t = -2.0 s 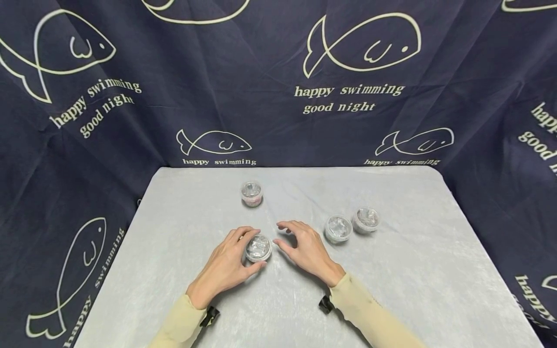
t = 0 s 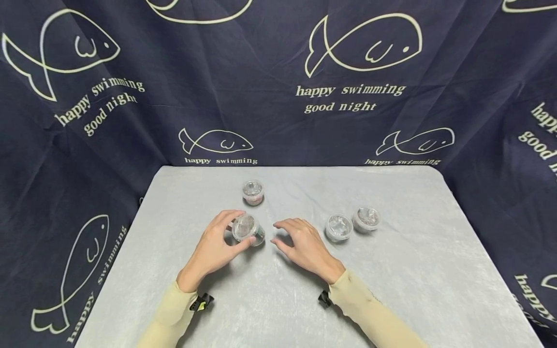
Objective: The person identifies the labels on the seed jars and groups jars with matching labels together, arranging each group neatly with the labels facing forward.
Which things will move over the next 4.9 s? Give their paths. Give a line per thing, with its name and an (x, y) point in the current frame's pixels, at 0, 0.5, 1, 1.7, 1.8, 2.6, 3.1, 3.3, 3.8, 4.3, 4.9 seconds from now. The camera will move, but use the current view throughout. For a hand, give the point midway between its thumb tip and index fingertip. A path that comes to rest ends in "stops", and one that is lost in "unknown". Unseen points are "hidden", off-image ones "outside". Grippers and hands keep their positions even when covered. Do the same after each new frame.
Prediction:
left hand: (255, 226) (251, 220) (252, 218) stops
right hand: (277, 234) (273, 233) (269, 233) stops

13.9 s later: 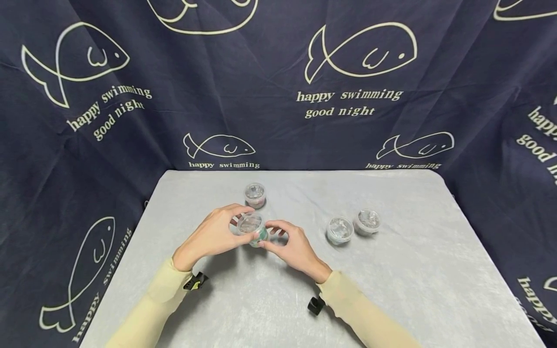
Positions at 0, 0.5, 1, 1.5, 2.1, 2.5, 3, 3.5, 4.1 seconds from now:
clear seed jar with green label: (252, 228) (250, 227) (249, 227) (248, 224) (249, 224) (247, 229) (248, 236) (248, 241) (249, 245)
left hand: (261, 223) (259, 223) (257, 224) (254, 220) (255, 222) (254, 228) (254, 236) (254, 241) (256, 245)
right hand: (266, 235) (265, 234) (264, 232) (262, 230) (261, 230) (262, 236) (262, 244) (262, 248) (263, 252)

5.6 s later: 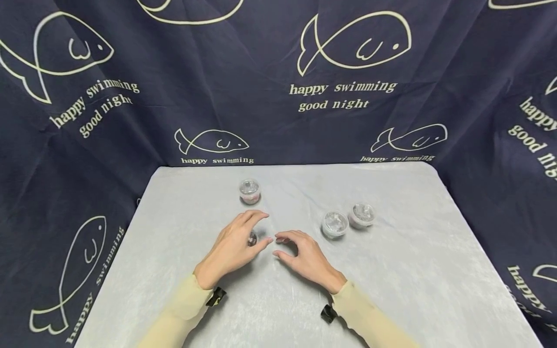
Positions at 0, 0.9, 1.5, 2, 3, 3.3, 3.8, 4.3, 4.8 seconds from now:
left hand: (274, 228) (303, 232) (311, 228) (318, 227) stops
right hand: (279, 246) (317, 250) (341, 241) (345, 222) (337, 218) stops

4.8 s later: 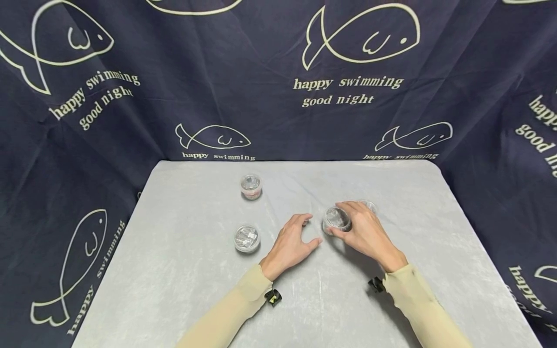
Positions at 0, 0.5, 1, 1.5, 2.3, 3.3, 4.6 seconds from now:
clear seed jar with colorful flower label: (336, 221) (337, 218) (334, 214) (333, 215) (329, 214) stops
left hand: (322, 227) (321, 228) (322, 227) (327, 223) (330, 223) (326, 220) (328, 217)
right hand: (339, 217) (339, 213) (337, 207) (337, 206) (333, 205) stops

